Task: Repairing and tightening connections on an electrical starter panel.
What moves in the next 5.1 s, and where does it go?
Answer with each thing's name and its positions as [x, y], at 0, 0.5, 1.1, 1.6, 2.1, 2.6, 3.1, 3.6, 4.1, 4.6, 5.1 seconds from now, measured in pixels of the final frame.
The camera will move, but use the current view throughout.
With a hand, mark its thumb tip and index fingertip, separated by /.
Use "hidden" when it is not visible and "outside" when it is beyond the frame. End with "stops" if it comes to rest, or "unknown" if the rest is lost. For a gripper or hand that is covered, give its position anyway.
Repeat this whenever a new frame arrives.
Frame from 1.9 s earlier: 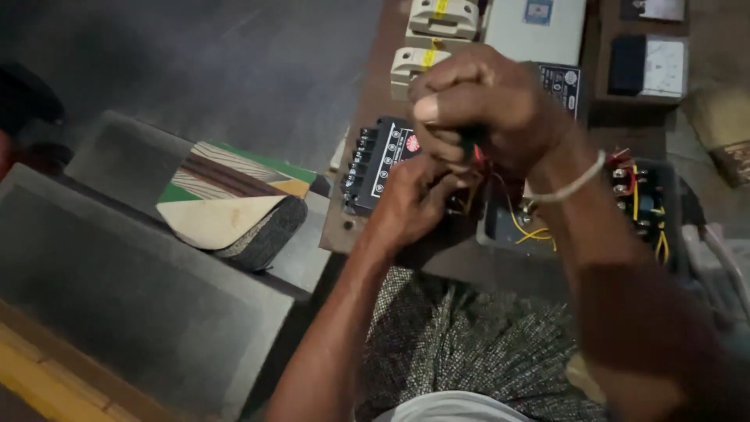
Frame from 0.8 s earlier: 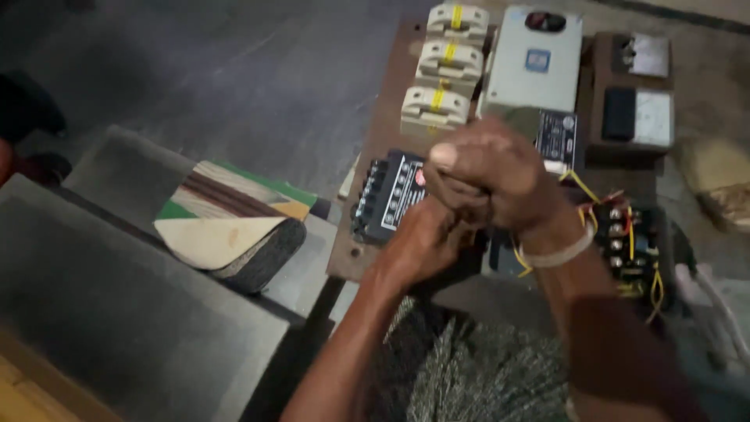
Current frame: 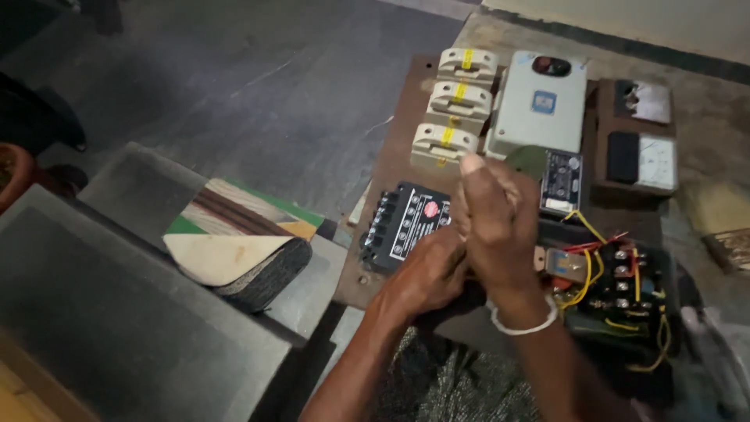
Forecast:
green-handled screwdriver: hidden hidden [521, 193] [494, 194] [490, 195] [492, 194] [494, 193] [494, 194] [497, 193] [488, 182] [495, 186]
left hand: [469, 259]/[472, 256] [472, 254]/[480, 237] [460, 231]/[479, 221] [473, 227]/[474, 217] [472, 229]/[475, 213] [475, 232]/[472, 219] [481, 231]/[473, 219] [478, 231]/[471, 215] [476, 224]/[475, 211] [478, 228]/[478, 221] [475, 221]/[480, 210]
right hand: [472, 166]/[470, 210] [456, 163]/[463, 205] [587, 106]/[556, 158] [517, 107]/[510, 162] [515, 126]/[492, 163] [514, 133]/[495, 164] [522, 115]/[490, 152] [527, 117]/[504, 166] [522, 138]/[509, 167] [501, 116]/[479, 172] [528, 109]/[486, 163]

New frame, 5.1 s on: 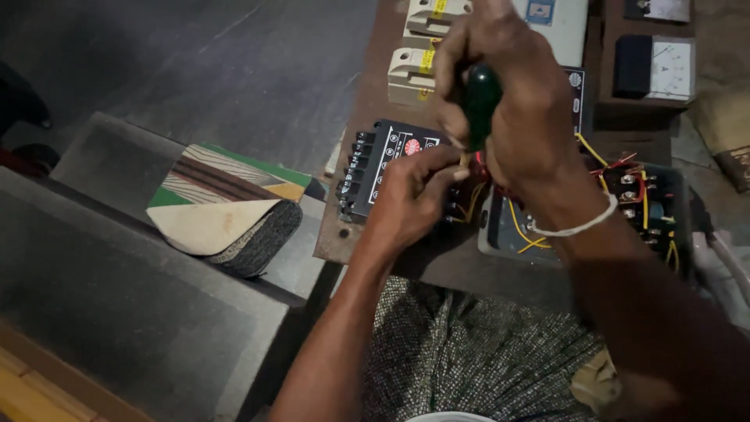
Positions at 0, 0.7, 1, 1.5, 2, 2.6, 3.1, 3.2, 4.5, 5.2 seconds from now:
green-handled screwdriver: [476, 127] [473, 118] [472, 119] [424, 114] [393, 108] [394, 111] [396, 112] [394, 112] [408, 115] [412, 116]
red wire: hidden hidden hidden [470, 165] [477, 169] [472, 170] [474, 170] [472, 171] [455, 187] [457, 192]
left hand: [462, 171]/[468, 158] [461, 174]/[469, 167] [464, 177]/[468, 165] [444, 161]/[449, 148] [427, 151]/[433, 149] [429, 152]/[433, 152] [427, 154]/[432, 155] [429, 155]/[431, 150] [442, 169]/[441, 155] [446, 173]/[445, 158]
right hand: [495, 11]/[455, 97] [490, 16]/[455, 95] [491, 23]/[456, 101] [488, 169]/[479, 154] [483, 154]/[482, 151] [474, 181]/[485, 172] [482, 182]/[477, 157] [478, 177]/[474, 160] [459, 193]/[465, 185] [446, 208]/[460, 182]

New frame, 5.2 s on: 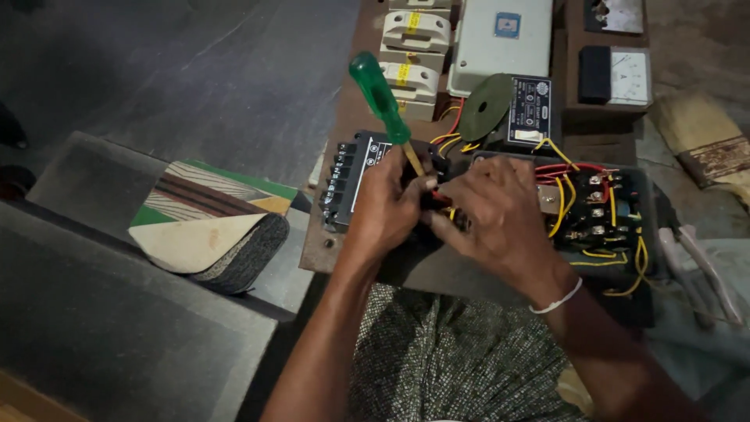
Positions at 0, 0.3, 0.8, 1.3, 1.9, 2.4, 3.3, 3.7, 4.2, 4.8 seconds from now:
green-handled screwdriver: [395, 127] [400, 137] [378, 137] [355, 132] [368, 137] [371, 139] [376, 140] stops
red wire: [442, 197] [448, 193] [450, 194] [440, 193] [457, 206] stops
red wire: hidden hidden hidden hidden [454, 196] [455, 193] [461, 184] [451, 176] [447, 174] [444, 164]
left hand: [430, 180]/[428, 165] [434, 184]/[435, 171] [425, 175]/[423, 168] [416, 168]/[412, 163] [423, 175]/[419, 166] [425, 175]/[421, 172] [427, 178]/[422, 169] [427, 178]/[424, 173] stops
right hand: [432, 214]/[443, 187] [440, 204]/[444, 188] [458, 205]/[462, 195] [445, 203]/[453, 194] [454, 179]/[462, 174] [456, 179]/[457, 181] [462, 176]/[460, 175] [458, 186]/[458, 178] [460, 200]/[462, 193] [446, 178]/[456, 171]

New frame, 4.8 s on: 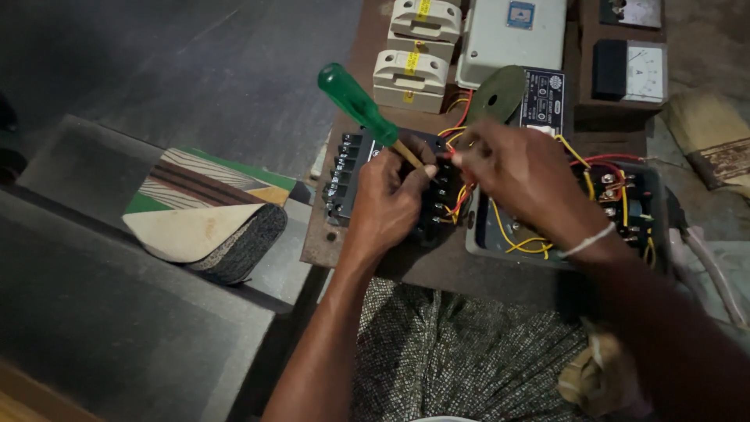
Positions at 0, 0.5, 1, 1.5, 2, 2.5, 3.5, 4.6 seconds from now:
right hand: [454, 168]/[463, 160] [463, 223]/[463, 199] [462, 202]/[473, 198] [466, 199]/[477, 196] [463, 205]/[474, 193] [458, 205]/[469, 195] [463, 205]/[469, 195] [465, 202]/[463, 194]

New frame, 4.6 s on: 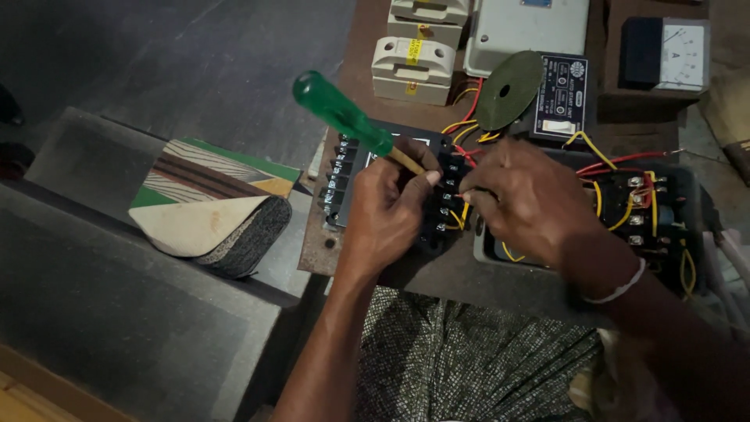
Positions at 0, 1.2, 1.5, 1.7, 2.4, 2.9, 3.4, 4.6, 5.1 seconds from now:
red wire: [468, 195] [471, 192] [476, 192] [475, 194] [475, 194] [473, 196] [474, 202] [481, 201] [481, 206]
right hand: [473, 199]/[471, 189] [474, 203]/[474, 196] [476, 198]/[477, 185] [472, 205]/[475, 192] [473, 203]/[479, 193] [471, 206]/[474, 190] [478, 208]/[481, 199] [482, 209]/[485, 204] [487, 210]/[487, 202]

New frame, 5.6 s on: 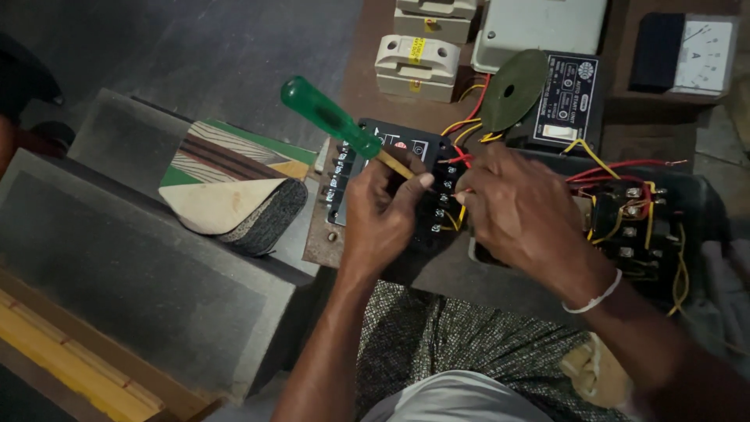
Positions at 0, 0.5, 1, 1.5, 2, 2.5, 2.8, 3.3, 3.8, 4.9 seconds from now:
green-handled screwdriver: [362, 142] [367, 143] [368, 144] [371, 149] [376, 149] [385, 151] [387, 154] [394, 154] [421, 153] [453, 183]
left hand: [426, 178]/[420, 173] [429, 183]/[423, 178] [428, 180]/[420, 177] [430, 185]/[427, 182] [433, 186]/[429, 180] [437, 190]/[433, 181] [438, 188]/[434, 183] [441, 190]/[437, 185] [445, 194]/[445, 174] [424, 196]/[455, 191]
right hand: [468, 198]/[467, 193] [469, 204]/[471, 195] [468, 208]/[467, 197] [469, 206]/[464, 196] [467, 205]/[468, 195] [463, 204]/[468, 178] [467, 204]/[469, 178] [467, 200]/[469, 180] [430, 200]/[410, 66] [465, 192]/[414, 136]

